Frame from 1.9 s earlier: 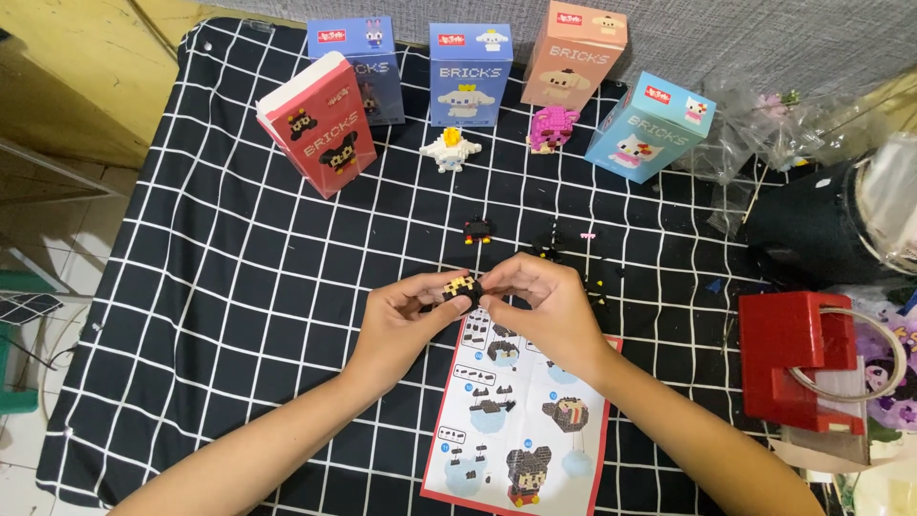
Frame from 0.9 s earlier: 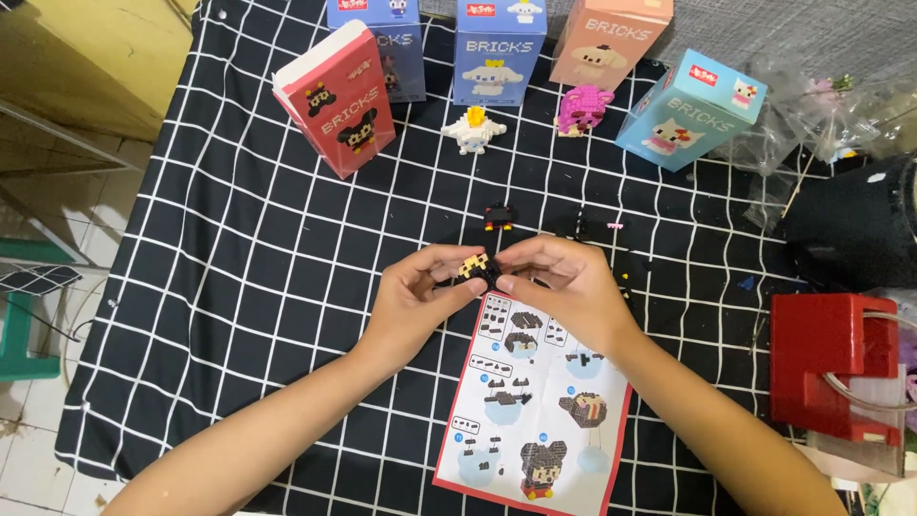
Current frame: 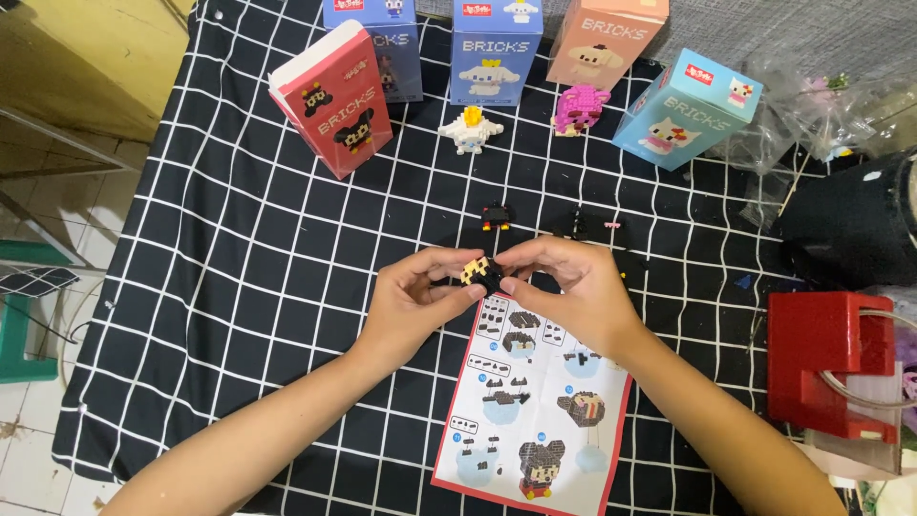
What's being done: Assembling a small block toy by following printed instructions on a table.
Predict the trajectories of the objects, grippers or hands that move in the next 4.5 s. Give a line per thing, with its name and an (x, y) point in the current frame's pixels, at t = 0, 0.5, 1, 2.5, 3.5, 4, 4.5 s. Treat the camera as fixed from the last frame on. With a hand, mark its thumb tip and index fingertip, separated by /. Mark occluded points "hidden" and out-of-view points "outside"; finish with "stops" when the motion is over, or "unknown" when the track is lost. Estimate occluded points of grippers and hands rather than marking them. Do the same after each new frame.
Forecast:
black and yellow brick toy head: (481, 274) (482, 276) (482, 278) (484, 280) (456, 261) stops
left hand: (484, 292)/(480, 253) (484, 294)/(480, 255) (486, 296)/(484, 258) (486, 294)/(484, 256) (464, 278)/(467, 239) stops
right hand: (502, 287)/(495, 259) (501, 289)/(493, 261) (502, 290)/(496, 266) (506, 289)/(500, 274) (592, 353)/(579, 317) unknown

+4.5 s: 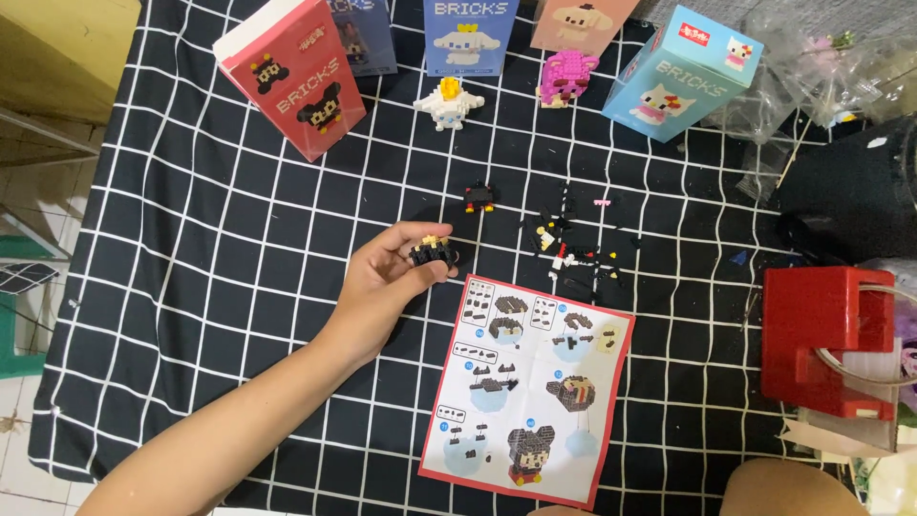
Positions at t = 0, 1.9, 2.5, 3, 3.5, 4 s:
black and yellow brick toy head: (433, 254) (428, 250) (469, 307) hidden hidden hidden
red-bordered instruction sheet: (527, 390) (527, 390) (527, 390) (533, 385) (543, 341) (530, 296)
left hand: (443, 269)/(448, 229) (438, 266)/(445, 229) (478, 334)/(494, 298) (444, 272)/(477, 253) (489, 326)/(505, 315) (463, 291)/(482, 279)

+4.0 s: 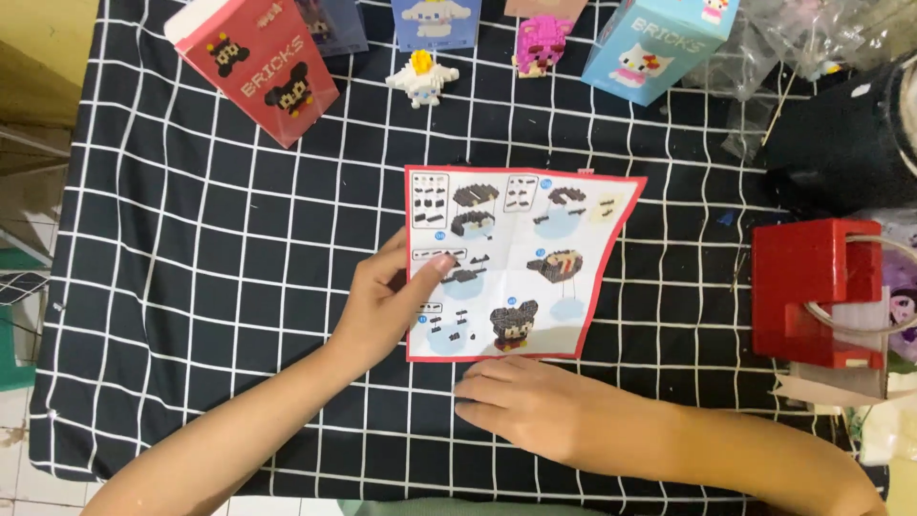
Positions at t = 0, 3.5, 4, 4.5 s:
red-bordered instruction sheet: (512, 264) (543, 335) stops
left hand: (444, 264)/(464, 250) (458, 317)/(468, 336) (460, 319)/(476, 327) (461, 314)/(476, 327)

